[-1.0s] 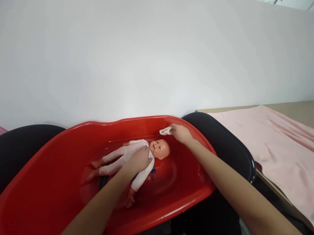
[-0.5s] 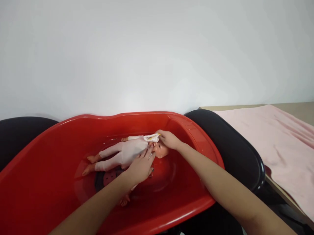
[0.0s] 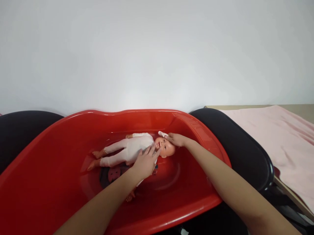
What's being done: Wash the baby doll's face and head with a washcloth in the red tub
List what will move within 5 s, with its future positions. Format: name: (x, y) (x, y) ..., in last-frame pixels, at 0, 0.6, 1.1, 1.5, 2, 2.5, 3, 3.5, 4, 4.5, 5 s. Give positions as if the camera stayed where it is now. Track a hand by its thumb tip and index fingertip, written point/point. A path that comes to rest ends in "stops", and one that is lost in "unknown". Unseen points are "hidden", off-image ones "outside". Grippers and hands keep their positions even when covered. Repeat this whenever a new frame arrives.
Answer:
white patterned washcloth: (163, 134) (157, 139) (162, 136) (161, 135) (164, 135) (160, 136) (159, 136) (170, 133) (177, 150) (175, 152) (171, 159)
right hand: (164, 136)/(167, 140) (162, 139)/(161, 141) (164, 137)/(168, 140) (161, 136)/(161, 139) (164, 136)/(167, 141) (159, 138)/(160, 141) (159, 136)/(158, 139) (168, 130)/(171, 136) (170, 138)/(175, 144) (170, 141)/(176, 146) unknown

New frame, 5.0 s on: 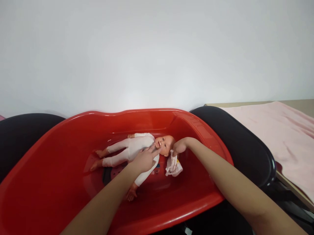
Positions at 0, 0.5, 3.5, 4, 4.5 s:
white patterned washcloth: (172, 158) (168, 166) (162, 148) (162, 147) hidden
left hand: (154, 161)/(162, 148) (154, 161)/(162, 149) (160, 159)/(162, 138) (161, 158)/(166, 138) unknown

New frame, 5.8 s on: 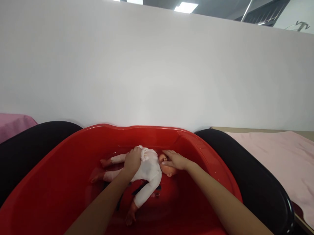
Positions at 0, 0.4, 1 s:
white patterned washcloth: (143, 154) (150, 157) (137, 157)
left hand: (138, 154)/(141, 153) (148, 167)/(156, 160) (132, 160)/(136, 154)
right hand: (161, 164)/(161, 153) (163, 157)/(162, 152) (166, 154)/(165, 152)

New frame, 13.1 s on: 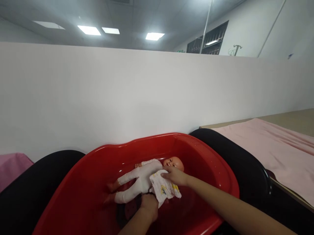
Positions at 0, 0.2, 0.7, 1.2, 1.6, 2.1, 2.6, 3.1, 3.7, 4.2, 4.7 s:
baby doll in white bodysuit: (145, 178) (145, 178) (147, 177) (148, 176) (147, 174) (146, 173) (146, 169) (151, 162) (149, 157) stops
white patterned washcloth: (164, 186) (165, 181) (169, 152) (174, 151) (175, 150) (178, 147) (178, 147) (176, 147) (174, 148) (168, 159) (134, 188)
left hand: (155, 216)/(157, 202) (156, 208)/(156, 194) (165, 206)/(169, 203) (160, 202)/(164, 198) (158, 197)/(160, 193) (158, 194)/(163, 190) (153, 181)/(164, 178) (150, 164)/(160, 155) (147, 162)/(150, 144) (147, 160)/(144, 148) (147, 161)/(142, 152)
right hand: (162, 177)/(162, 178) (162, 173)/(163, 175) (174, 148)/(174, 152) (178, 145)/(177, 149) (180, 145)/(179, 149) (183, 142)/(182, 145) (182, 142)/(181, 146) (180, 143)/(180, 147) (178, 144)/(178, 148) (168, 156)/(168, 159) (134, 181)/(134, 185)

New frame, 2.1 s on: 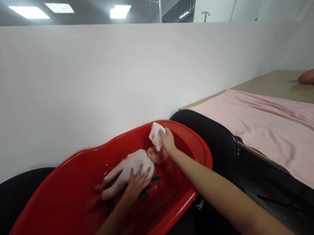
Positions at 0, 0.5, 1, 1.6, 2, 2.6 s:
baby doll in white bodysuit: (133, 167) (131, 164) (135, 156) (133, 151) stops
white patterned washcloth: (156, 135) (156, 136) (154, 137) (152, 138) (148, 150) (120, 186)
left hand: (147, 184)/(152, 178) (139, 173)/(150, 167) (134, 158)/(143, 147) (131, 157)/(132, 138) (131, 155)/(127, 143) (131, 156)/(125, 148)
right hand: (160, 130)/(160, 133) (159, 130)/(159, 134) (157, 131)/(158, 135) (155, 133)/(156, 137) (147, 147)/(149, 150) (119, 180)/(120, 183)

